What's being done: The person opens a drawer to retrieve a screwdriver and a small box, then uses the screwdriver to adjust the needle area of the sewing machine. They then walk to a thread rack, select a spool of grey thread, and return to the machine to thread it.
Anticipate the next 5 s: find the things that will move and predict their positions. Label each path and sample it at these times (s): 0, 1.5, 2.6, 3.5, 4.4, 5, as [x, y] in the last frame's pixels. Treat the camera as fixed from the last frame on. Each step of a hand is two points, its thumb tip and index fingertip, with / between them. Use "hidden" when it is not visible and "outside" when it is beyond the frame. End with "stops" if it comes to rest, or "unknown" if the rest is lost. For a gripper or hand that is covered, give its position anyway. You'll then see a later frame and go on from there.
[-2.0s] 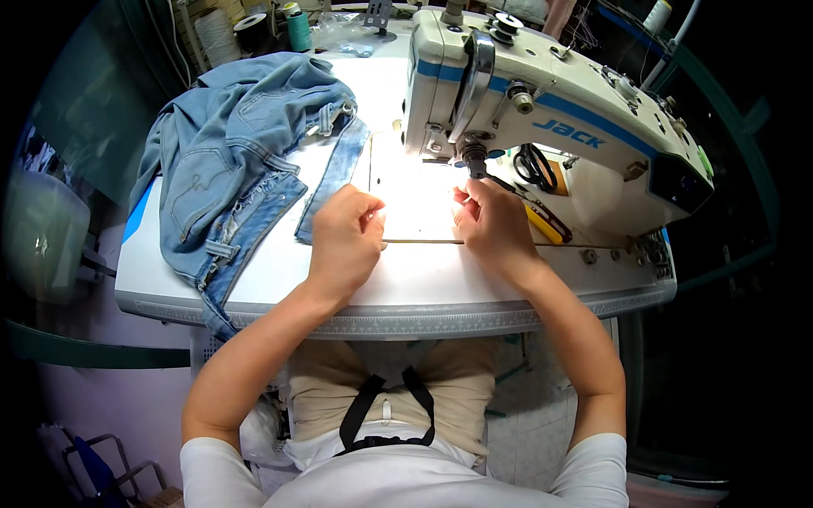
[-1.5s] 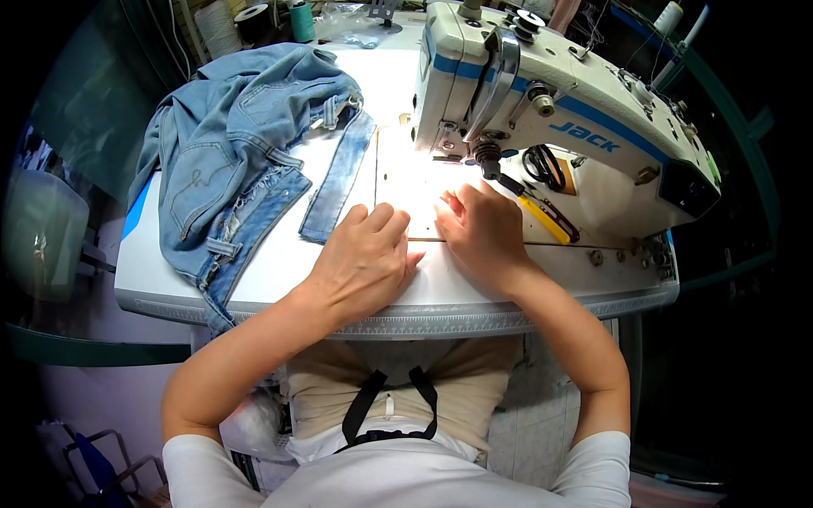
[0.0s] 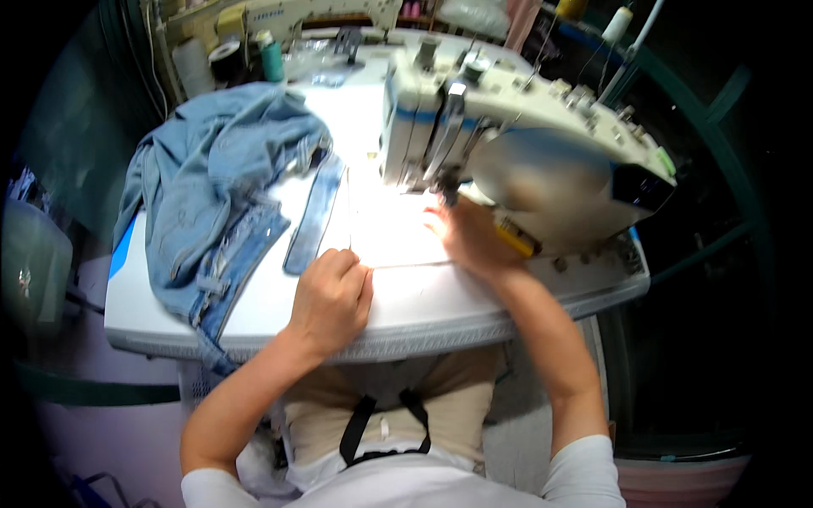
left hand: [365, 277]/[362, 277] [316, 267]/[316, 260] [352, 302]/[356, 291] [181, 352]/[193, 323] [182, 434]/[165, 430] [208, 406]/[202, 399]
right hand: [426, 217]/[436, 209] [428, 279]/[425, 277] [474, 248]/[468, 243] [289, 414]/[279, 415] [284, 411]/[280, 411] [295, 418]/[292, 418]

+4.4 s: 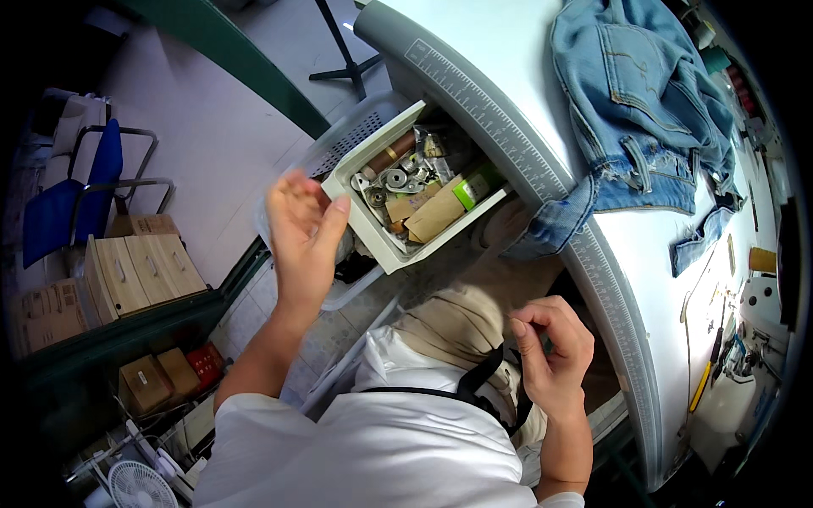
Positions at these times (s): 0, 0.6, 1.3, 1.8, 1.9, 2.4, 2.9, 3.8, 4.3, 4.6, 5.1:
large beige wooden drawer: hidden hidden hidden hidden hidden hidden [372, 53] [421, 79] [393, 127] [380, 143] [369, 150]
left hand: [336, 197]/[309, 169] [416, 206]/[419, 193] [378, 236]/[380, 214] [409, 224]/[406, 193] [400, 213]/[400, 180] [405, 225]/[400, 169] [457, 124]/[434, 89] [435, 75]/[445, 86] [354, 139]/[358, 132] [315, 177]/[320, 165] [295, 159]/[291, 145]
right hand: [516, 319]/[517, 318] [504, 328]/[504, 327] [503, 329]/[504, 330] [499, 328]/[502, 330] [498, 329]/[502, 329] [496, 330]/[498, 331] [498, 329]/[499, 330] [475, 334]/[476, 334] [481, 333]/[482, 335] stops

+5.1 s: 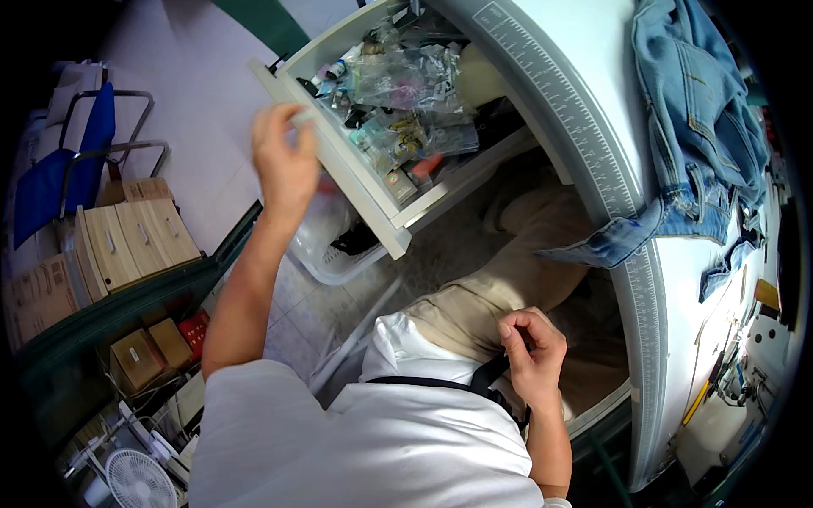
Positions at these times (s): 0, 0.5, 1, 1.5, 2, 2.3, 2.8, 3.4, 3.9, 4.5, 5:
small grey needle packet: [400, 185] [403, 190] [427, 161] [538, 296] [551, 307] [544, 317] [549, 315] [548, 321] [554, 324] [549, 314] [478, 248]
left hand: [306, 122]/[301, 105] [390, 178]/[395, 173] [408, 164]/[395, 159] [504, 290]/[506, 277] [527, 292]/[537, 281] [541, 286]/[552, 281] [540, 297]/[545, 281] [547, 311]/[556, 284] [552, 334]/[564, 303] [541, 311]/[558, 283] [463, 252]/[471, 230]
right hand: [503, 325]/[504, 325] [501, 329]/[502, 331] [499, 330]/[501, 330] [555, 317]/[553, 312] [553, 322]/[549, 314] [542, 335]/[536, 327] [536, 353]/[529, 346] [540, 351]/[535, 346] [546, 350]/[539, 344] [570, 339]/[565, 333] [539, 336]/[535, 332]

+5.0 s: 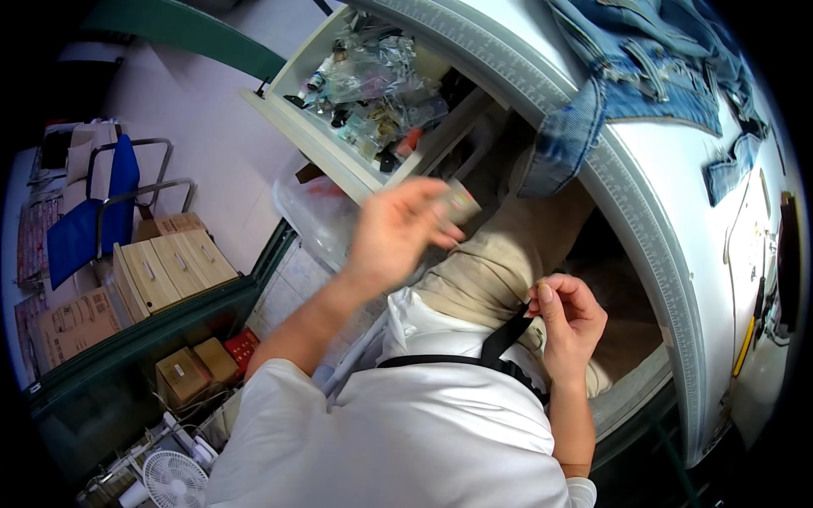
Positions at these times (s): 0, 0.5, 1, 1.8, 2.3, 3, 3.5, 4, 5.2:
small grey needle packet: [457, 203] [390, 166] [390, 166] [390, 166] hidden hidden hidden hidden hidden
cream zippered pouch: [425, 52] [425, 52] [425, 52] [320, 64] [419, 212] [325, 191] [362, 178] [440, 203] [553, 261]
blue and white needle card: hidden hidden hidden [374, 63] [473, 221] [422, 121] [407, 81] stops
clear plastic bag of parts: [370, 70] [370, 70] [373, 28] [292, 55] [326, 68] stops
left hand: [441, 209]/[449, 189] [390, 134]/[386, 133] [363, 70]/[377, 58] [328, 76]/[336, 74] [405, 231]/[417, 205] [303, 200]/[308, 167] [337, 179]/[346, 146] [412, 199]/[408, 176] [527, 232]/[528, 234]
right hand: [542, 287]/[539, 284] [517, 291]/[515, 292] [508, 285]/[505, 283] [513, 271]/[501, 273] [517, 225]/[493, 219] [420, 99]/[404, 118] [423, 164]/[406, 173] [492, 229]/[483, 229] [563, 306]/[580, 276]

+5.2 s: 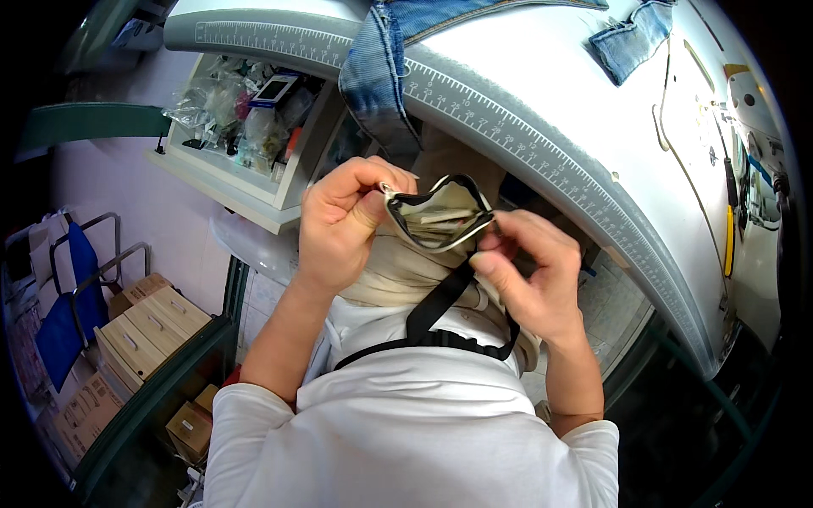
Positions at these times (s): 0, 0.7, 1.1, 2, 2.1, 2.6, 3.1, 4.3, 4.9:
cream zippered pouch: [438, 216] [432, 248] [343, 227] hidden hidden hidden [248, 139] hidden hidden
thin sewing machine needle: hidden hidden [428, 202] [287, 130] [286, 131] [271, 130] hidden hidden hidden
left hand: [387, 196]/[398, 198] [428, 265]/[415, 196] [307, 203]/[303, 196] [273, 148]/[266, 147] [269, 149]/[262, 148] [256, 150]/[258, 156] [223, 144]/[182, 137] [469, 271]/[500, 274] unknown
right hand: [474, 260]/[486, 222] [453, 263]/[455, 255] [417, 235]/[414, 226] [287, 160]/[283, 151] [289, 157]/[284, 150] [274, 162]/[273, 155] [288, 125]/[293, 124] [713, 381]/[728, 379] unknown

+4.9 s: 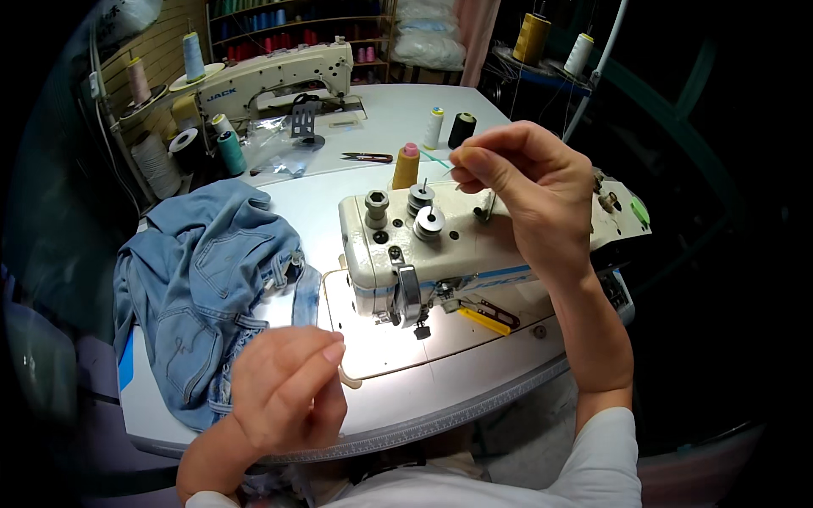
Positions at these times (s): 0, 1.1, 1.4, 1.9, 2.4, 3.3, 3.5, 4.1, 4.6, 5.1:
thin sewing machine needle: [446, 174] [428, 185] [431, 188] [429, 190] [426, 194] hidden hidden hidden hidden hidden
left hand: [320, 369]/[339, 345] [292, 263]/[304, 245] [293, 265]/[306, 246] [298, 268]/[314, 249] [311, 276]/[315, 253] [353, 394]/[357, 393] [360, 386]/[361, 387] [365, 376]/[368, 376] [380, 363]/[388, 357] [394, 379]/[408, 361]
right hand: [469, 156]/[464, 146] [439, 181]/[430, 179] [442, 174]/[430, 177] [436, 179]/[431, 184] [434, 182]/[430, 183] [450, 360]/[448, 359] [433, 345]/[435, 335] [423, 295]/[422, 290] [428, 316]/[432, 312] [427, 358]/[424, 348]

